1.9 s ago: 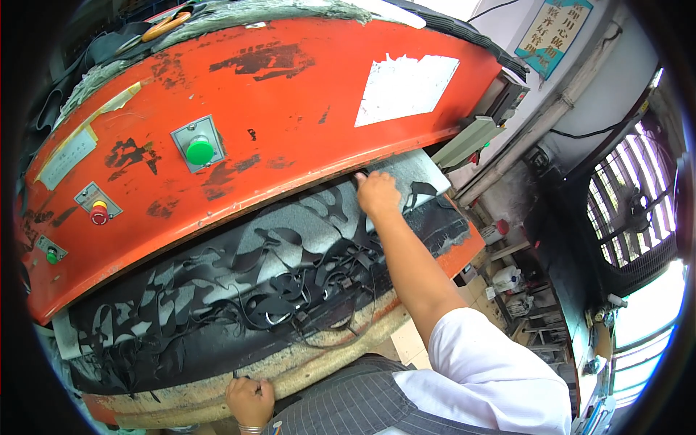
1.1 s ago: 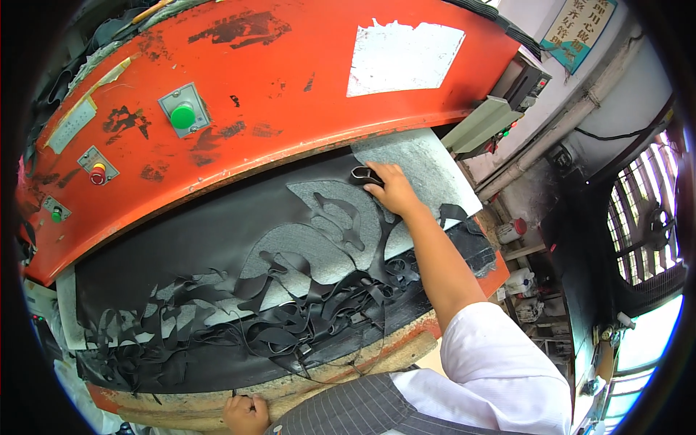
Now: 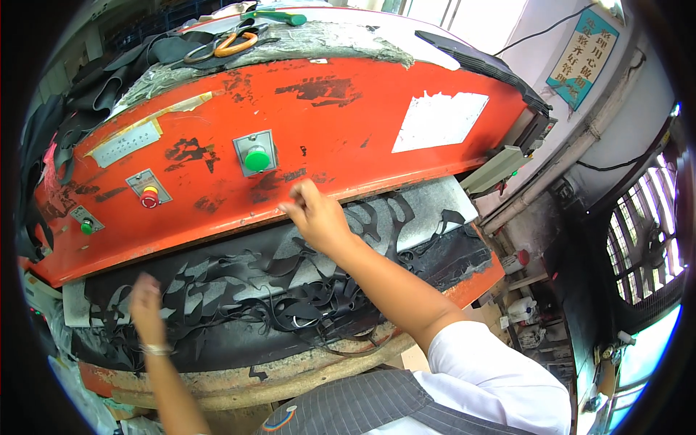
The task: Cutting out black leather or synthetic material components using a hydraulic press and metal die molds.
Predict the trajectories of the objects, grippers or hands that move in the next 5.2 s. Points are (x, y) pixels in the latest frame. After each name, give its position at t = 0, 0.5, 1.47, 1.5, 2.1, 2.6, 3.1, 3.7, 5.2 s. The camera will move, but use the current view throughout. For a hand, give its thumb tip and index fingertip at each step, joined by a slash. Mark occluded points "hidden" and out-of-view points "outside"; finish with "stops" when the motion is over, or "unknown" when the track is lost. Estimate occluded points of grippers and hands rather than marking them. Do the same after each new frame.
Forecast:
small oval metal die: hidden (345, 226) hidden hidden outside hidden hidden (237, 391) (237, 391)
black leather sheet with cutouts: (245, 266) (245, 266) (245, 266) (245, 266) (245, 266) (245, 266) (245, 266) (219, 268) (217, 270)
left hand: (150, 294)/(144, 286) (311, 382)/(308, 384) (355, 358)/(346, 360) (355, 358)/(346, 359) (333, 434)/(315, 431) outside outside (134, 381)/(134, 378) (168, 389)/(154, 368)
right hand: (278, 209)/(291, 199) (345, 226)/(353, 219) (391, 176)/(393, 172) (393, 181)/(393, 177) (299, 430)/(316, 419) (239, 356)/(236, 339) (234, 293)/(226, 267) (266, 324)/(261, 288) (378, 223)/(386, 213)

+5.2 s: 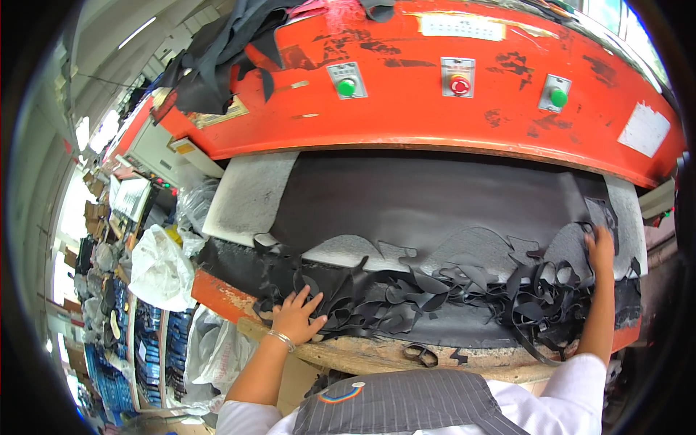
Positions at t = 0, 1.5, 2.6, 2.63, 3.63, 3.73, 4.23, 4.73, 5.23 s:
large crescent-shaped metal die: hidden (247, 188) (256, 191) (257, 191) (233, 209) (233, 209) (263, 211) (284, 212) (299, 213)
black leather sheet with cutouts: (435, 223) (418, 221) stops
left hand: (326, 323)/(319, 297) (295, 249)/(292, 211) (287, 205)/(282, 179) (287, 204)/(283, 178) (276, 195)/(271, 182) (303, 202)/(304, 193) (317, 269)/(311, 270) (270, 323)/(265, 325) (284, 272)/(284, 260)
right hand: (589, 238)/(596, 232) (317, 216)/(327, 208) (341, 235)/(354, 212) (342, 234)/(355, 212) (408, 204)/(445, 180) (528, 175)/(549, 168) (643, 198)/(642, 198) (248, 232)/(231, 225) (288, 221)/(288, 218)

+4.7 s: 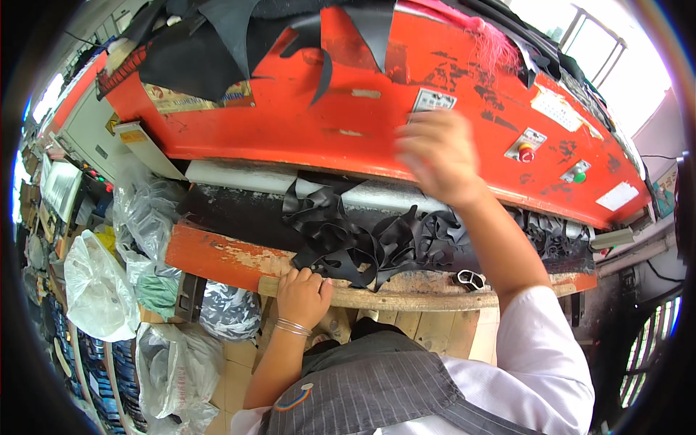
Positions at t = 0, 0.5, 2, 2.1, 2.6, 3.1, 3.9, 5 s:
large crescent-shaped metal die: (356, 155) (348, 162) (389, 152) (390, 151) (387, 165) (387, 165) (387, 165) (424, 145)
left hand: (330, 283)/(319, 288) (340, 223)/(333, 211) (333, 155)/(331, 151) (334, 155)/(331, 151) (357, 138)/(353, 130) (435, 172)/(418, 180) (407, 290)/(394, 289) (395, 172)/(382, 150)
right hand: (414, 151)/(415, 138) (331, 171)/(329, 168) (421, 186)/(428, 158) (421, 186)/(428, 158) (517, 158)/(531, 148) (583, 154)/(592, 163) (416, 264)/(413, 254) (434, 174)/(423, 165)

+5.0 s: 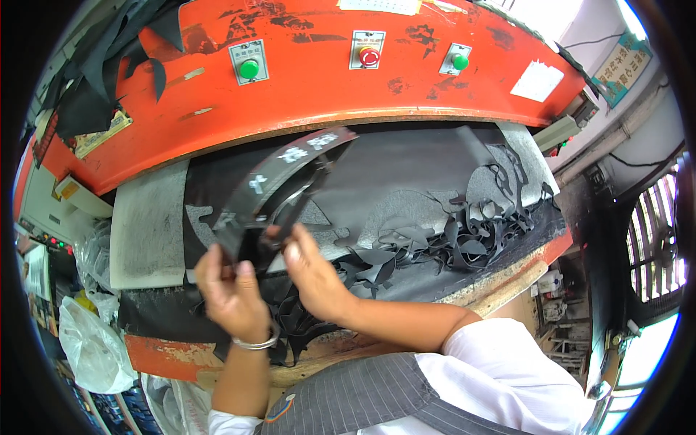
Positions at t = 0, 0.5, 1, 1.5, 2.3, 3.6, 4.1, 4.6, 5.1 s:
large crescent-shaped metal die: (281, 196) (349, 182) (337, 189) (352, 185) (363, 193) (351, 173) (381, 144) (372, 162) (386, 154)
left hand: (240, 263)/(211, 244) (340, 223)/(322, 207) (337, 228)/(325, 216) (342, 228)/(331, 218) (261, 156)/(262, 168) (383, 286)/(372, 277) (364, 255)/(350, 232) (327, 198)/(319, 181) (322, 188)/(316, 183)
right hand: (289, 250)/(284, 227) (351, 168)/(362, 164) (360, 180)/(355, 156) (387, 207)/(389, 172) (486, 113)/(508, 98) (364, 217)/(348, 211) (362, 144)/(353, 138) (397, 146)/(397, 144) (426, 179)/(421, 147)

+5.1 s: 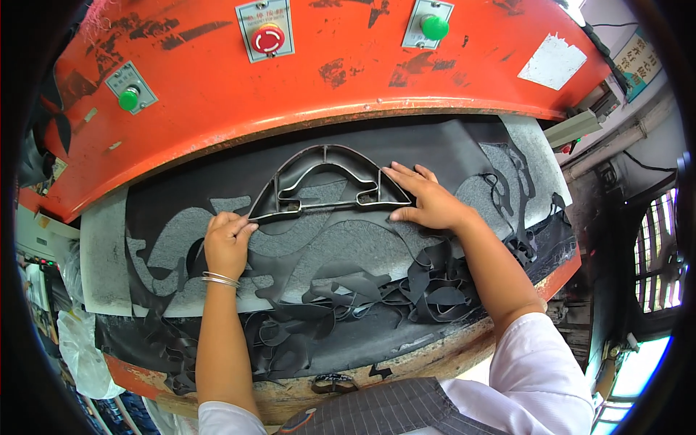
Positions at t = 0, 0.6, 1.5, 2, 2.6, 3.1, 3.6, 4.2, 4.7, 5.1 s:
large crescent-shaped metal die: (327, 185) (323, 186) (345, 208) (360, 223) (319, 220) (275, 382) (210, 392) (235, 375) (411, 344) (427, 352)
white cutting board: (321, 217) (324, 224) (332, 190) stops
stack of cut black leather pieces: hidden hidden hidden hidden hidden (269, 396) (208, 401) (203, 339) (196, 385) (256, 395)
left hand: (253, 226)/(247, 220) (254, 228)/(248, 221) (289, 390)/(279, 389) (307, 404)/(302, 404) (244, 354)/(246, 338) (234, 356)/(277, 354) (196, 383)/(208, 371) (182, 357)/(197, 360) (188, 383)/(190, 369) (230, 397)/(227, 379)
right hand: (390, 212)/(386, 165) (390, 213)/(387, 171) (407, 286)/(419, 278) (339, 274)/(355, 245) (363, 232)/(371, 188) (304, 395)/(283, 393) (262, 430)/(219, 403) outside/(264, 430) (414, 390)/(403, 366) (517, 250)/(520, 223)

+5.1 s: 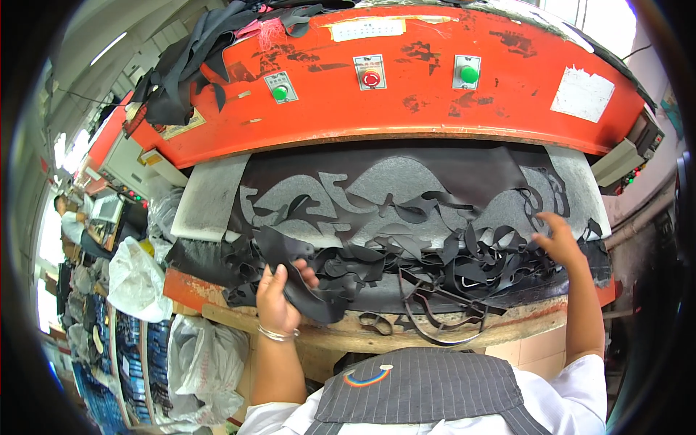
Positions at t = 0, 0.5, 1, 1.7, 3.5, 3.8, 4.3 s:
large crescent-shaped metal die: (444, 310) (444, 310) (444, 310) (444, 310) (463, 175) (466, 174) (469, 171)
black leather sheet with cutouts: (397, 196) (424, 185) (443, 182) stops
left hand: (280, 268)/(285, 257) (413, 226)/(408, 215) (438, 204)/(444, 194) (437, 207)/(442, 197) (444, 215)/(448, 202) (443, 203)/(439, 188) (450, 202)/(444, 187)
right hand: (535, 238)/(540, 216) (541, 189)/(548, 176) (560, 181)/(562, 167) (539, 195)/(543, 184) (486, 185)/(485, 180) (493, 195)/(496, 167) (495, 194)/(504, 173)

